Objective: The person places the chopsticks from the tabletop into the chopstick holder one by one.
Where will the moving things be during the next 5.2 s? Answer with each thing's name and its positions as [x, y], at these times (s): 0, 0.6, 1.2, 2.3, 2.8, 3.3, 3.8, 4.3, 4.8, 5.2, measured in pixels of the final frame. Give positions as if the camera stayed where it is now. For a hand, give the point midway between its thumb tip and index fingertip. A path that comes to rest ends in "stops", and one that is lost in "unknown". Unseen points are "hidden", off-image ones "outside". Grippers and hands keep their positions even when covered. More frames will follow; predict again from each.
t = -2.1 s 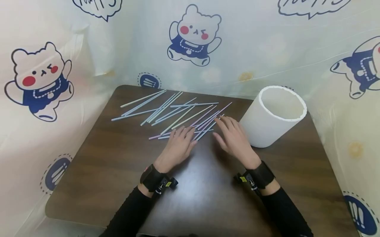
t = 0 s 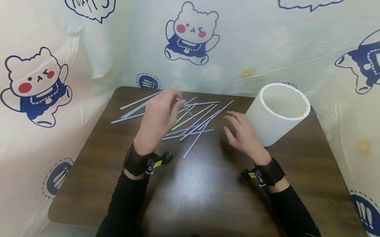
blue chopstick: [187, 108] [226, 99] [264, 96] [282, 95] hidden hidden hidden hidden hidden hidden
purple chopstick: [198, 137] [198, 137] [198, 137] [198, 137] [198, 137] [198, 137] [198, 137] [198, 137] [198, 137] [207, 135]
left hand: [182, 100] [226, 86] [272, 89] [287, 96] [282, 103] [279, 106] [246, 99] [201, 136] [187, 152] [186, 150]
right hand: [224, 122] [234, 107] [261, 99] [276, 104] [274, 108] [278, 111] [275, 112] [248, 127] [230, 143] [229, 147]

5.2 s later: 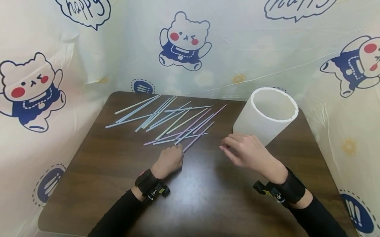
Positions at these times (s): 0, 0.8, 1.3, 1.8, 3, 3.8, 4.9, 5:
purple chopstick: [198, 137] [196, 127] [200, 118] [222, 142] [260, 108] [262, 114] hidden hidden
left hand: [180, 153] [186, 123] [192, 119] [223, 152] [268, 101] [258, 116] [177, 142] [177, 144]
right hand: [221, 149] [227, 144] [225, 126] [226, 142] [262, 112] [263, 114] [238, 130] [235, 132]

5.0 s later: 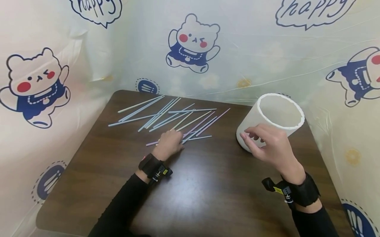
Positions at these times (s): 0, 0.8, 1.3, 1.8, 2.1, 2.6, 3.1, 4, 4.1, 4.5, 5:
blue chopstick: [200, 130] [199, 119] [200, 117] [225, 119] [250, 144] [265, 150] [285, 127] [274, 127] hidden hidden hidden
left hand: [180, 146] [185, 123] [198, 108] [221, 117] [240, 142] [255, 150] [271, 127] [266, 141] [263, 144] [244, 154] [193, 132]
right hand: [243, 136] [246, 137] [249, 137] [244, 132] [238, 145] [244, 144] [277, 117] [268, 119] [269, 119] [270, 119] [265, 125]

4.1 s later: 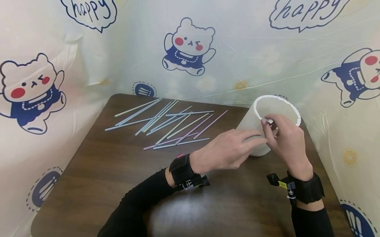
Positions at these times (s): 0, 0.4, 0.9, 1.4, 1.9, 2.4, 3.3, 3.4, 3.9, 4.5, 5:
purple chopstick: [195, 129] [195, 129] [195, 129] [194, 128] [196, 122] [198, 112] [232, 156] [237, 150] [261, 122] [263, 119] hidden
left hand: [260, 146] [241, 156] [190, 134] [177, 143] [176, 129] [190, 113] [226, 175] [230, 169] [251, 132] [249, 128] [247, 132]
right hand: [265, 121] [266, 120] [260, 127] [247, 130] [250, 131] [252, 131] [239, 145] [243, 140] [261, 120] [260, 120] [263, 119]

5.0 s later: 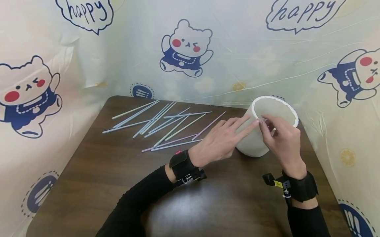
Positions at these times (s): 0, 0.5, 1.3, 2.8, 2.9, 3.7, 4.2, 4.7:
purple chopstick: [209, 126] [209, 126] [209, 124] [191, 127] [201, 135] [249, 137] [265, 124] [264, 123]
left hand: [245, 133] [203, 129] [192, 138] [210, 116] [213, 122] [248, 150] [252, 128] [252, 137]
right hand: [261, 120] [261, 124] [246, 133] [239, 135] [235, 139] [254, 131] [261, 121] [263, 122]

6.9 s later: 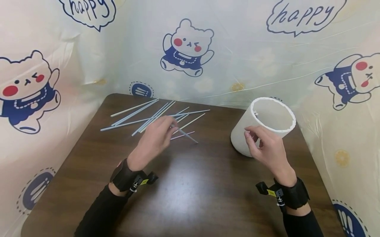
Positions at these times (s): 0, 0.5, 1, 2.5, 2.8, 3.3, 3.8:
blue chopstick: [185, 134] [211, 129] [232, 154] [266, 123] stops
left hand: [175, 128] [202, 131] [230, 162] [230, 144] [203, 142] [163, 119] [164, 118]
right hand: [244, 135] [234, 140] [229, 156] [262, 122] [260, 125] [249, 133] [247, 137]

